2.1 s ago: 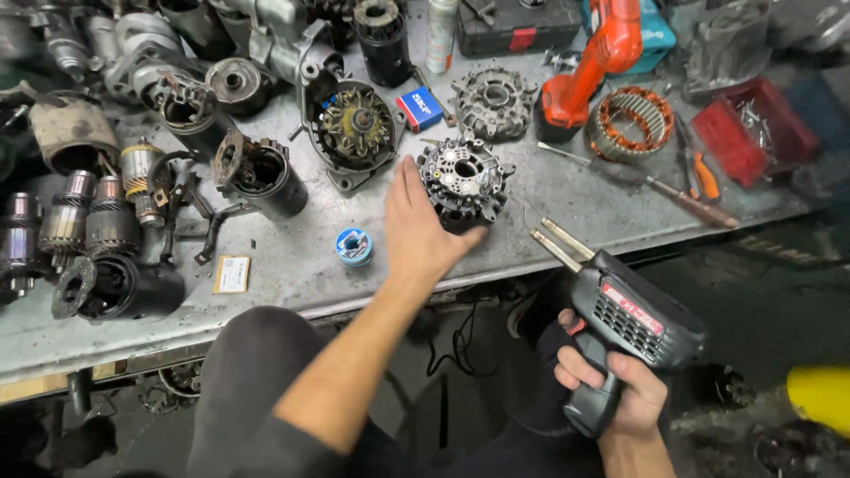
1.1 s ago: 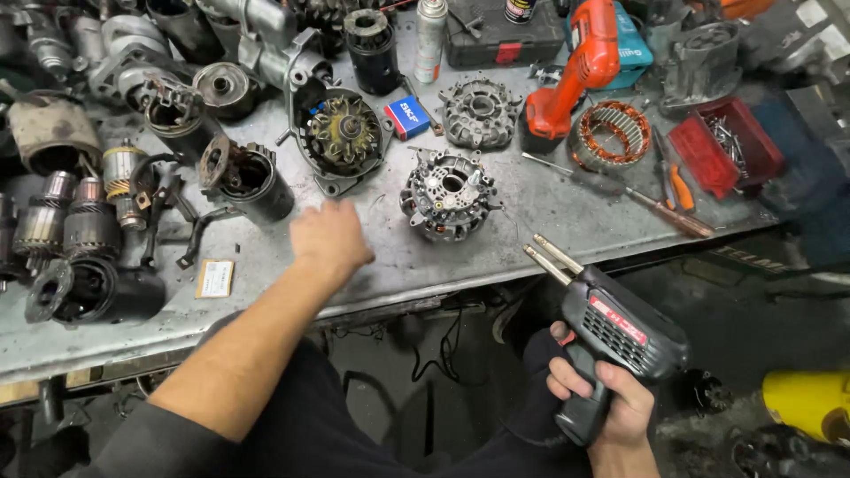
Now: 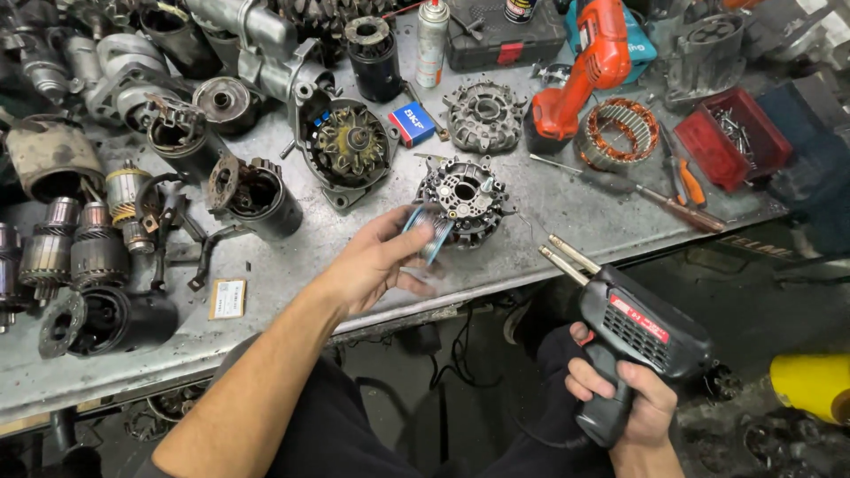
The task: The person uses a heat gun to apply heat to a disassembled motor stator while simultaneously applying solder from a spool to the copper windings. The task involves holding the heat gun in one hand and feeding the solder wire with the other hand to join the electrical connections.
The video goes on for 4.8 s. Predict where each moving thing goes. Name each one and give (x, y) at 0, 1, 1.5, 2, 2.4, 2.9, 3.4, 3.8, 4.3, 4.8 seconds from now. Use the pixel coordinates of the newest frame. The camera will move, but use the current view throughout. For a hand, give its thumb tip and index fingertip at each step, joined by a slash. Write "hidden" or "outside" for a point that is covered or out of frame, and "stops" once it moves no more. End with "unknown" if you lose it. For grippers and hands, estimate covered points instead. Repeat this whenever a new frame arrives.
black soldering gun: (637, 332) (610, 331) stops
blue solder wire spool: (426, 232) (424, 258) (418, 248) (418, 246) (418, 248) stops
left hand: (424, 232)/(439, 217) (430, 240)/(440, 242) (435, 250)/(430, 240) (436, 252)/(432, 241) (437, 251)/(433, 244) (438, 254)/(434, 245) (442, 251)/(436, 242) stops
right hand: (631, 371)/(594, 312) (602, 366)/(572, 320) (607, 366)/(572, 315) stops

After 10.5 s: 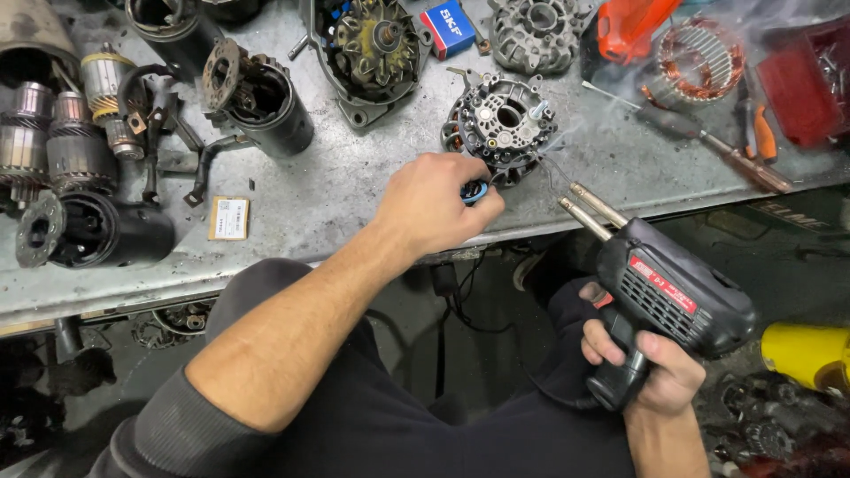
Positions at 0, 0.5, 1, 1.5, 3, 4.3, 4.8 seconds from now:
black soldering gun: (664, 295) (669, 297) (668, 298) (662, 295) (663, 290) (698, 299) (659, 295)
blue solder wire spool: (474, 191) (477, 192) (478, 191) (477, 192) (468, 192) (405, 155) (469, 186)
left hand: (494, 198)/(478, 188) (495, 199)/(478, 187) (498, 198)/(478, 188) (496, 199)/(481, 186) (491, 197)/(479, 186) (431, 159)/(410, 149) (487, 188)/(478, 171)
right hand: (652, 342)/(610, 273) (656, 344)/(609, 286) (655, 345)/(608, 289) (652, 340)/(610, 274) (656, 337)/(611, 275) (677, 345)/(642, 271) (620, 334)/(610, 275)

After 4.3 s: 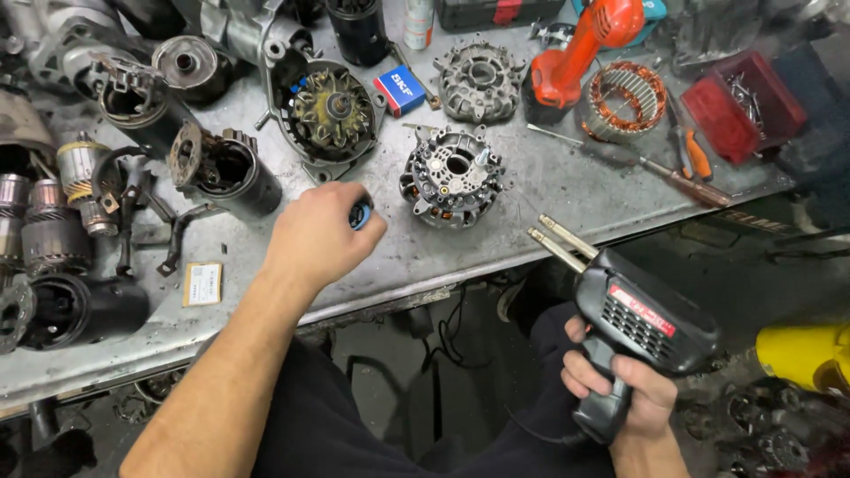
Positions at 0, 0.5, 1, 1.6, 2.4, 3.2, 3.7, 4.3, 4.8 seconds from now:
black soldering gun: (641, 321) (608, 321) (609, 319) (612, 318) (615, 318) (615, 315) (615, 316) (630, 314) (634, 312)
blue solder wire spool: (359, 215) (419, 237) (422, 243) (426, 241) (429, 239) (428, 238) (427, 235) (364, 210) (348, 231)
left hand: (381, 217)/(364, 209) (435, 237)/(427, 223) (436, 242)/(426, 229) (440, 243)/(429, 231) (441, 241)/(429, 232) (442, 241)/(427, 232) (440, 240)/(426, 232) (388, 213)/(371, 208) (375, 231)/(357, 216)
right hand: (628, 368)/(591, 299) (577, 363)/(565, 305) (580, 365)/(572, 288) (587, 364)/(569, 306) (593, 362)/(571, 304) (594, 359)/(572, 298) (599, 359)/(573, 294) (620, 361)/(576, 312) (620, 356)/(585, 295)

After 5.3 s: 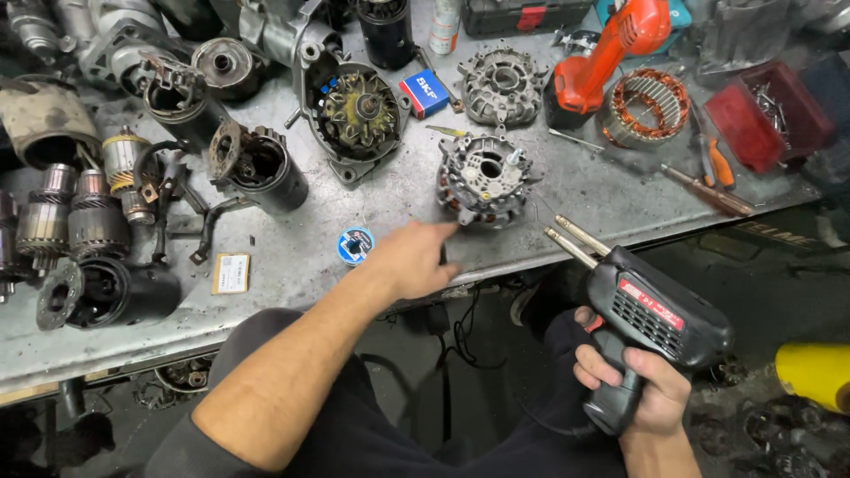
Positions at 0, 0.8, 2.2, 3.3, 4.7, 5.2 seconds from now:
black soldering gun: (652, 316) (670, 320) (681, 333) (627, 323) stops
blue solder wire spool: (356, 246) (395, 205) (440, 233) (415, 223) stops
left hand: (451, 261)/(441, 231) (407, 222)/(392, 201) (452, 216)/(454, 201) (433, 227)/(431, 215) stops
right hand: (638, 359)/(598, 306) (658, 365)/(619, 299) (663, 369)/(634, 308) (615, 367)/(588, 308) (620, 363)/(590, 299) (623, 365)/(594, 302)

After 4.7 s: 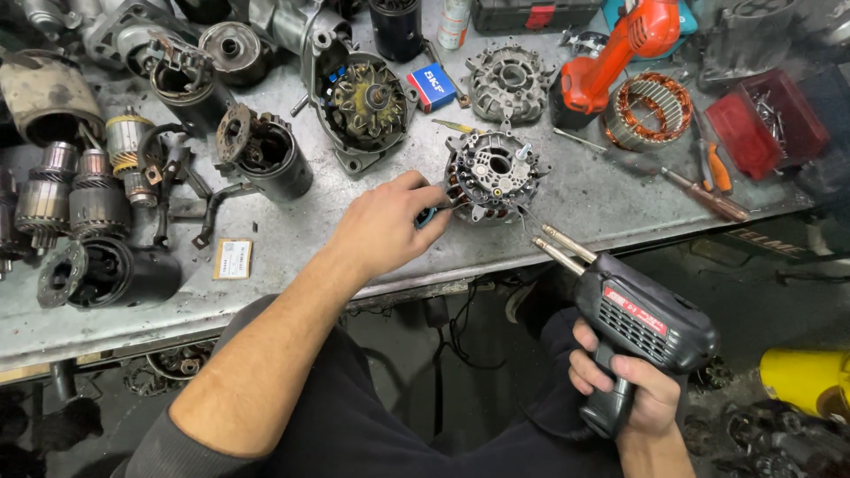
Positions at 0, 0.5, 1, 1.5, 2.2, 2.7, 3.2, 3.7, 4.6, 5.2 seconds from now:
right hand: (624, 365)/(595, 301) (627, 367)/(599, 304) (623, 369)/(598, 302) (614, 378)/(608, 285) (619, 373)/(609, 289) (620, 370)/(596, 305) (617, 371)/(607, 281) (617, 369)/(605, 282) (623, 368)/(601, 301) (626, 367)/(600, 301)

